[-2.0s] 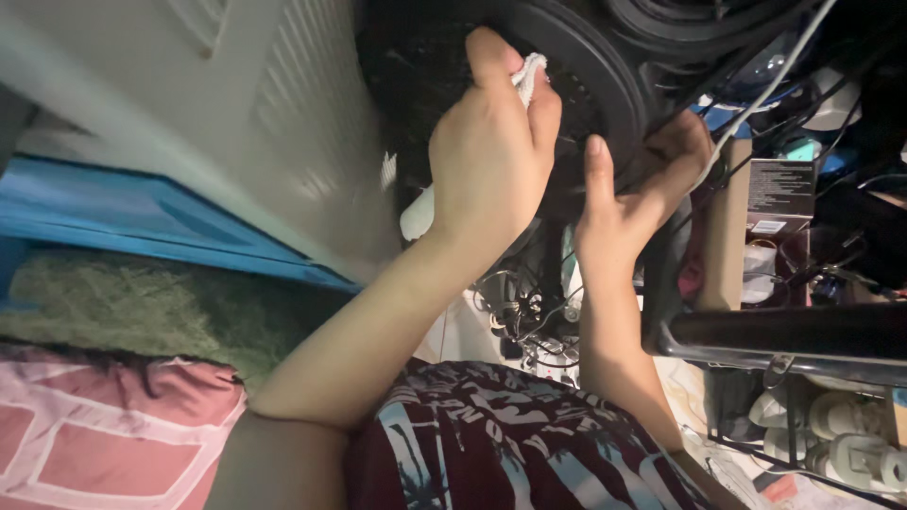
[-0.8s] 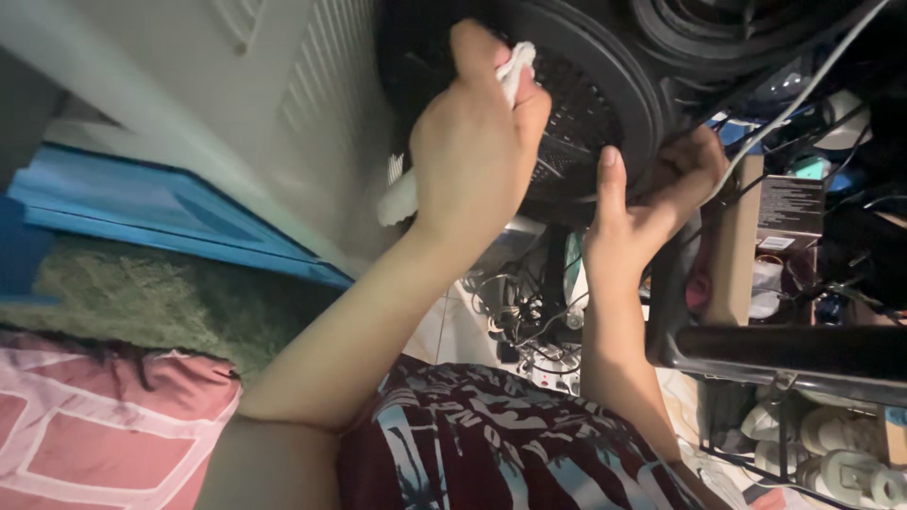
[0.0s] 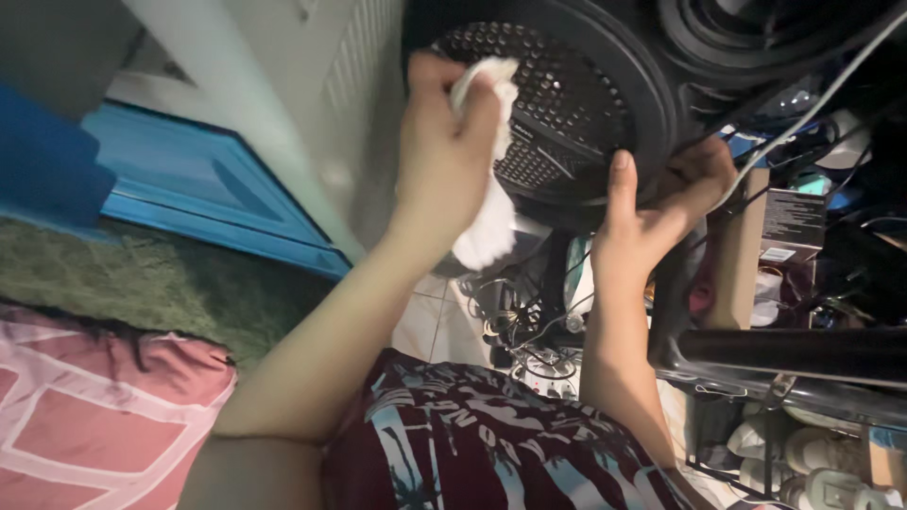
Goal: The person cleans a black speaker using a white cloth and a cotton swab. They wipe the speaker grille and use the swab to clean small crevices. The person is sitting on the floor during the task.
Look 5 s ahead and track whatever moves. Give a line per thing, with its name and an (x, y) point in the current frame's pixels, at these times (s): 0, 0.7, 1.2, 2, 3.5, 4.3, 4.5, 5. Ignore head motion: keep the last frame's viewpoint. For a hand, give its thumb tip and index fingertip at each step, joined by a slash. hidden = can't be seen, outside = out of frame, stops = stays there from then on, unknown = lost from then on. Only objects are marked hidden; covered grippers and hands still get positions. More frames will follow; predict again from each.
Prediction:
white cloth: (493, 184) (547, 39) (510, 187) (532, 28) (553, 174) (516, 46) (530, 41) (545, 156)
left hand: (486, 83)/(467, 83) (553, 38)/(520, 20) (499, 72)/(485, 69) (548, 30)/(509, 9) (532, 25)/(507, 18) (522, 59)/(486, 29) (543, 52)/(507, 18) (523, 36)/(504, 15)
right hand: (621, 156)/(704, 146) (634, 158)/(719, 144) (632, 153)/(714, 139) (633, 154)/(719, 142) (640, 157)/(726, 147) (633, 161)/(721, 143) (633, 158)/(716, 144) (638, 159)/(725, 146)

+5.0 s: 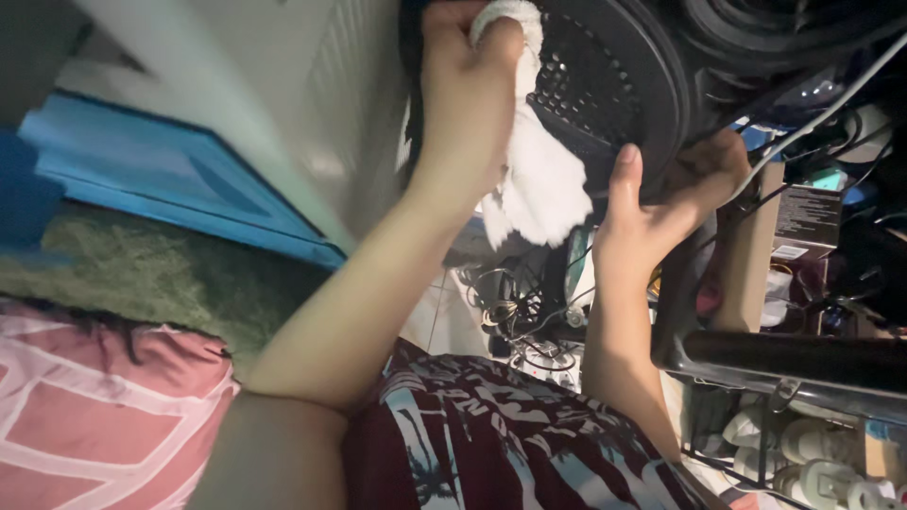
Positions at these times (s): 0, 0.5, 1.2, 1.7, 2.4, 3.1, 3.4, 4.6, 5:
white cloth: (531, 149) (496, 66) (532, 178) (500, 79) (515, 44) (495, 97) (531, 92) (501, 86) (509, 93)
left hand: (508, 22)/(490, 0) (509, 73)/(471, 53) (509, 47)/(517, 44) (513, 89)/(478, 59) (524, 43)/(488, 22) (504, 108)/(473, 91) (542, 98)/(509, 74) (512, 90)/(477, 63) (525, 97)/(491, 75)
right hand: (629, 154)/(717, 141) (626, 156)/(713, 144) (621, 152)/(714, 144) (634, 153)/(723, 145) (629, 157)/(719, 146) (626, 164)/(709, 157) (626, 165)/(713, 156) stops

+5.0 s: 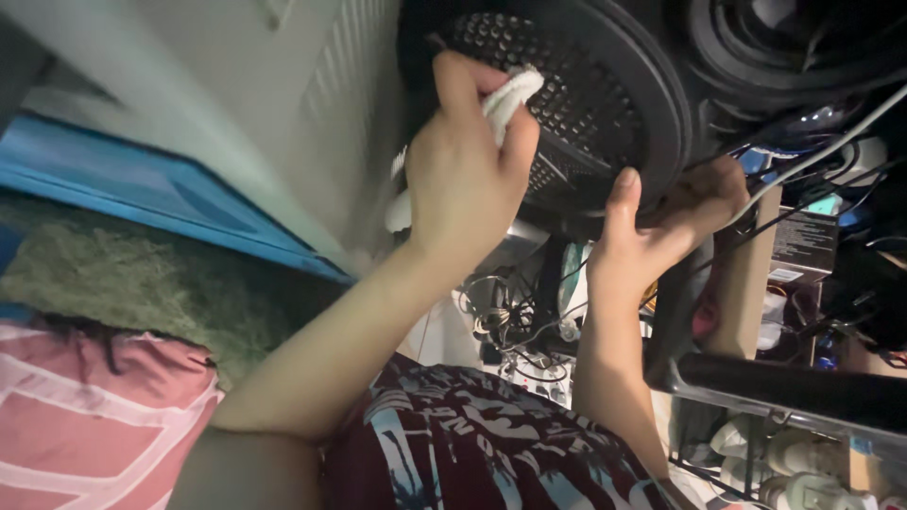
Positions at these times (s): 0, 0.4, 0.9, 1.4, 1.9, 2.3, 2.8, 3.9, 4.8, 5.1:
white cloth: (507, 99) (509, 72) (490, 233) (534, 103) (544, 225) (515, 143) (513, 196) (490, 205) (505, 259) (493, 221)
left hand: (524, 103)/(489, 80) (524, 74)/(492, 54) (508, 133)/(479, 113) (549, 110)/(512, 81) (531, 87)/(539, 100) (511, 152)/(489, 119) (537, 154)/(535, 129) (484, 178)/(503, 176) (482, 266)/(496, 247) (452, 228)/(474, 216)
right hand: (627, 174)/(720, 164) (624, 176)/(714, 168) (634, 175)/(718, 173) (624, 174)/(720, 167) (623, 169)/(730, 160) (632, 170)/(724, 162) (639, 151)/(721, 135) (489, 236)/(497, 226) (487, 285)/(496, 272) (491, 248)/(514, 212)

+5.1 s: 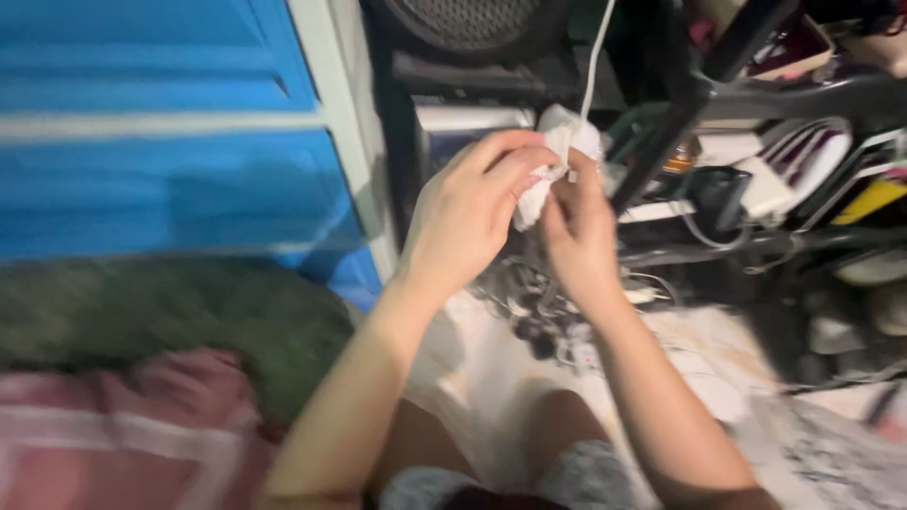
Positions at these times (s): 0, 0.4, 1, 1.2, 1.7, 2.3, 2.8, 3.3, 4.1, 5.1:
white cloth: (553, 163) (491, 152) (509, 124) (528, 87) (551, 51) outside (458, 67) (509, 48) (484, 9) (466, 32)
left hand: (520, 182)/(546, 158) (498, 144)/(470, 117) (540, 13)/outside outside outside outside outside outside outside outside
right hand: (548, 198)/(562, 151) (525, 137)/(523, 138) (533, 43)/(535, 36) (552, 9)/(558, 2) outside outside outside outside outside outside

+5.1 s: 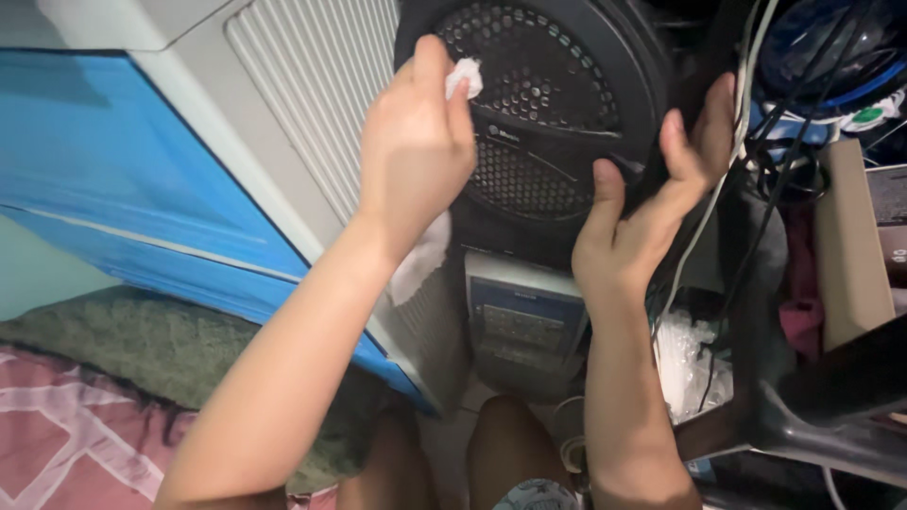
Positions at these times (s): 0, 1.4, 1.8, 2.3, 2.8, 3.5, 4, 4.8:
white cloth: (422, 252) (453, 226) (425, 234) (448, 203) (489, 217) (403, 253) (437, 191) (401, 254)
left hand: (460, 78)/(446, 72) (470, 62)/(452, 59) (440, 66)/(422, 59) (442, 44)/(436, 39) (450, 56)/(453, 70) (425, 55)/(418, 47) (436, 58)/(437, 50) (408, 99)/(413, 62)
right hand: (606, 151)/(666, 125) (615, 154)/(681, 126) (615, 155)/(680, 127) (616, 153)/(685, 121) (618, 151)/(691, 104) (610, 142)/(678, 96) (614, 128)/(695, 81) (604, 131)/(670, 85)

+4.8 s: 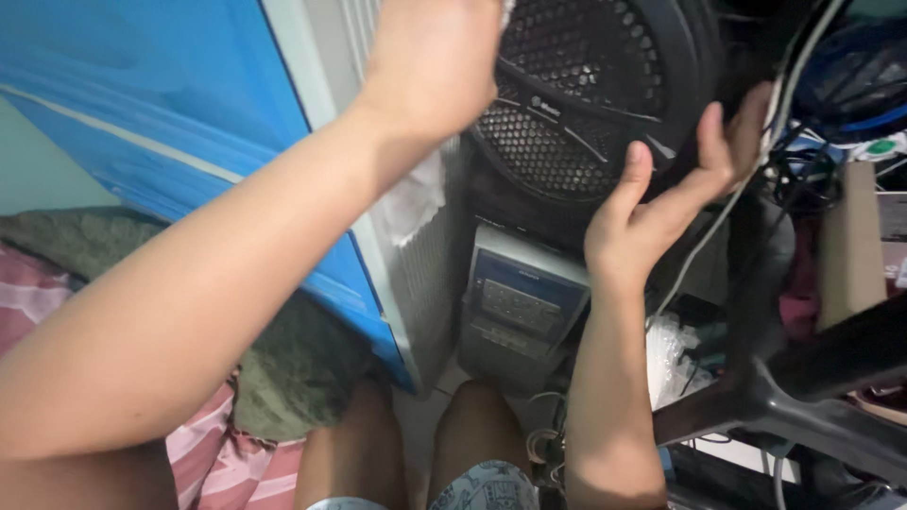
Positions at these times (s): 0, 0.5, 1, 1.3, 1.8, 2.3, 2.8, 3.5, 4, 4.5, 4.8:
white cloth: (414, 195) (408, 194) (546, 133) (430, 170) (405, 200) (398, 191) (500, 154) (447, 214) (442, 209) (547, 182) (413, 107)
left hand: (472, 50)/(489, 16) (472, 35)/(487, 13) (490, 46)/(484, 43) (489, 27)/(482, 27) (490, 27)/(476, 34) (493, 15)/(478, 21) (502, 6)/outside (517, 67)/(502, 41) (539, 82)/(545, 22) (549, 47)/(545, 42) (537, 78)/(551, 41)
right hand: (640, 138)/(711, 114) (634, 135)/(706, 105) (638, 120)/(727, 85) (649, 127)/(730, 96) (648, 127)/(728, 90) (640, 130)/(721, 99) (632, 132)/(710, 106) (623, 133)/(698, 103) (626, 130)/(700, 104) (625, 126)/(700, 98) (618, 127)/(692, 102)

